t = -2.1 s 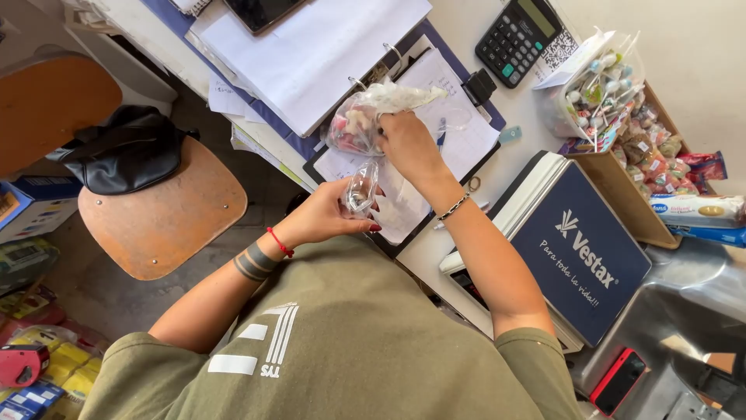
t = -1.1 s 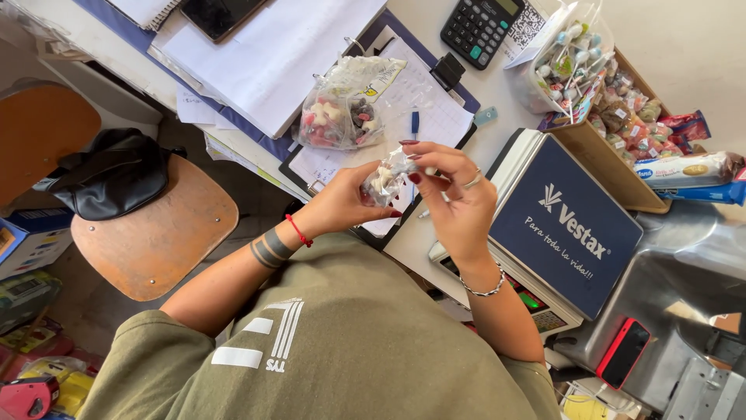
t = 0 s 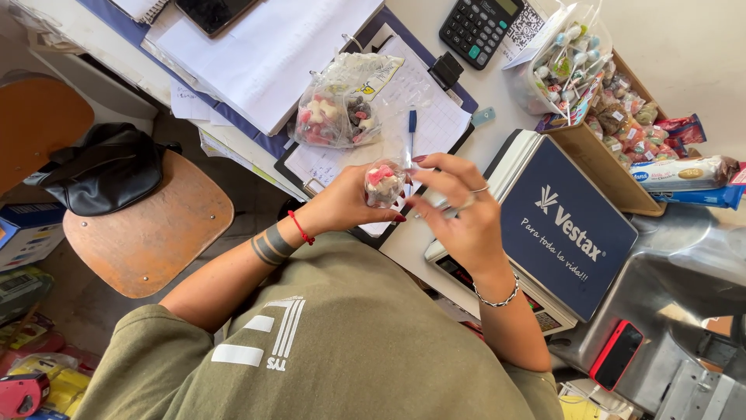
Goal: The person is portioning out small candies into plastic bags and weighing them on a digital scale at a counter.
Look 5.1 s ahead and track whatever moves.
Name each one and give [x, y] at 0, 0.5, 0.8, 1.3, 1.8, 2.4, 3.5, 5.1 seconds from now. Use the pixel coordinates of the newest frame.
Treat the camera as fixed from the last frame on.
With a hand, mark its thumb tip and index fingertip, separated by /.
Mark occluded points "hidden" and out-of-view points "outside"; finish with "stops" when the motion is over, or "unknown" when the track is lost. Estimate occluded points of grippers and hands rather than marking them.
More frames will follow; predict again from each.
small clear bag of candies: [384, 183] [381, 190] [360, 204] [336, 198] [338, 186] [378, 177] [582, 243] [475, 207]
pink and white candies: hidden hidden hidden hidden [339, 111] [391, 172] [620, 357] [598, 328]
left hand: [403, 219]/[401, 185] [395, 220]/[399, 185] [376, 235]/[384, 203] [362, 229]/[367, 200] [359, 211]/[360, 184] [381, 208]/[383, 179] [560, 251]/[584, 233] [488, 158]/[470, 165]
right hand: [408, 192]/[415, 173] [394, 202]/[395, 206] [368, 230]/[366, 194] [348, 123]/[343, 121] [352, 117]/[344, 110] [401, 173]/[398, 166] [636, 366]/[630, 356] [609, 332]/[602, 326]

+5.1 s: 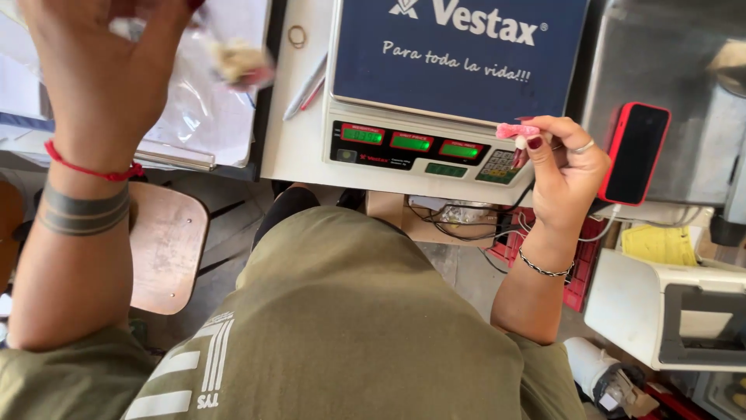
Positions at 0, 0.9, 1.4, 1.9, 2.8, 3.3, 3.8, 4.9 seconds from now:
small clear bag of candies: [239, 63] [145, 66] [131, 71] [130, 68] [160, 64] [155, 63] [154, 60] [150, 55]
pink and white candies: [516, 134] [321, 147] [169, 71] [139, 58] hidden hidden hidden hidden
left hand: outside/[166, 7] [311, 156]/[297, 132] [165, 80]/[149, 76] [126, 59]/[130, 70] [131, 72]/[126, 67] [123, 70]/[118, 71] [122, 68]/[117, 68] [140, 55]/[133, 60]
right hand: [529, 131]/[525, 127] [333, 148]/[328, 132] [191, 72]/[166, 66] [155, 67]/[126, 26] [578, 80]/[541, 87] [579, 75]/[537, 81] [581, 77]/[543, 79] [575, 139]/[576, 129]

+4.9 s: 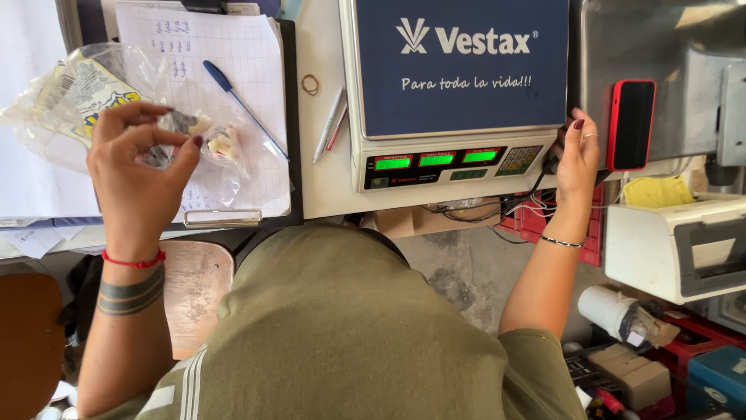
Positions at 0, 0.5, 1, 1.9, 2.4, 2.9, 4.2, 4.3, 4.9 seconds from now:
small clear bag of candies: [207, 139] [293, 72] [367, 76] [384, 71] [407, 86] [433, 69] [412, 94] stops
left hand: [193, 138]/[189, 145] [258, 40]/[249, 47] [347, 25]/[338, 28] [387, 27]/[368, 40] [419, 42]/[405, 58] [449, 21]/[437, 26] [394, 105]/[380, 91] [375, 126]/[365, 111] [233, 188]/[226, 176]
right hand: [580, 122]/[574, 110] [554, 189]/[566, 179] [448, 205]/[456, 198] [440, 202]/[447, 198] [441, 202]/[448, 198] [439, 202]/[449, 197] [444, 153]/[453, 138] [430, 157]/[437, 141] [308, 209]/[306, 200]

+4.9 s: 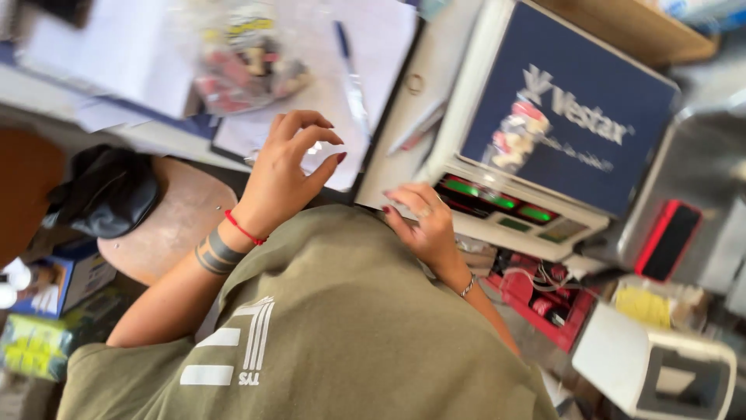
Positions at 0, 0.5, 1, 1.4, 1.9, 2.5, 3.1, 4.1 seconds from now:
small clear bag of candies: [515, 138] [515, 138] [548, 152] outside outside outside stops
empty small clear plastic bag: hidden hidden hidden hidden hidden [336, 113] [330, 143] [361, 167]
left hand: [333, 156]/[335, 144] [300, 158]/[300, 140] [406, 151]/[413, 135] [299, 157]/[302, 144] [268, 159]/[267, 147] [302, 148]/[301, 132] [321, 169]/[314, 169] [319, 162]/[329, 152]
right hand: [384, 202]/[388, 194] [455, 185]/[502, 180] [599, 135]/[603, 147] outside outside [361, 101]/[370, 94] [339, 143]/[340, 106] [395, 161]/[391, 156]

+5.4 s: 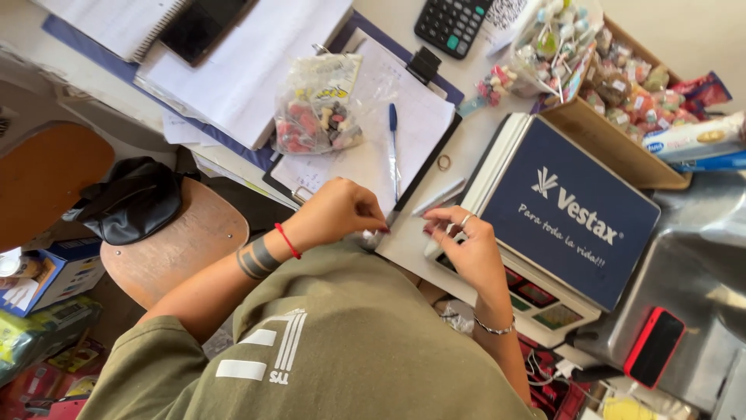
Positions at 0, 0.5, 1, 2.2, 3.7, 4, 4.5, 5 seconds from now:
empty small clear plastic bag: [385, 231] [425, 222] [418, 228] [424, 216] [414, 222] [409, 233] [410, 235] [408, 242]
left hand: [382, 225]/[383, 223] [417, 232]/[423, 228] [410, 225]/[411, 217] [409, 230]/[399, 228] [412, 236]/[411, 206] [400, 238]/[396, 229] [403, 226]/[409, 216] [395, 226]/[403, 229]
right hand: [426, 230]/[422, 215] [427, 201]/[436, 199] [431, 212]/[437, 206] [447, 213]/[454, 213] [420, 227]/[414, 224] [416, 226]/[412, 225] [423, 224]/[418, 224] [421, 229]/[416, 229]

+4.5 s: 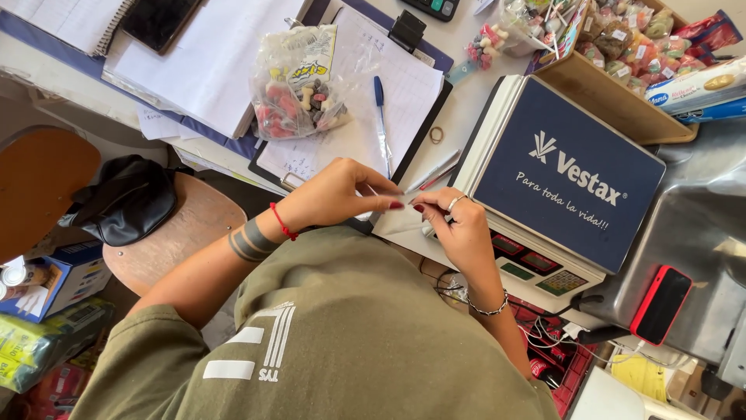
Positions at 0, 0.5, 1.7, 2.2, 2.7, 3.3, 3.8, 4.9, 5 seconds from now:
empty small clear plastic bag: [403, 215] [403, 222] [429, 182] [434, 193] [429, 189] [456, 191] [403, 190] [367, 200] [366, 204]
left hand: [396, 207]/[401, 196] [387, 206]/[397, 209] [414, 222]/[415, 213] [405, 200]/[407, 195] [382, 191]/[388, 187] [416, 197]/[421, 187] [405, 202]/[381, 213] [360, 178]/[341, 195] [361, 186]/[342, 199]
right hand: [417, 203]/[411, 203] [415, 207]/[410, 208] [469, 174]/[465, 171] [463, 185]/[472, 178] [483, 194]/[482, 187] [490, 194]/[492, 190] [393, 212]/[404, 191] [365, 219]/[368, 215] [372, 212]/[374, 184]

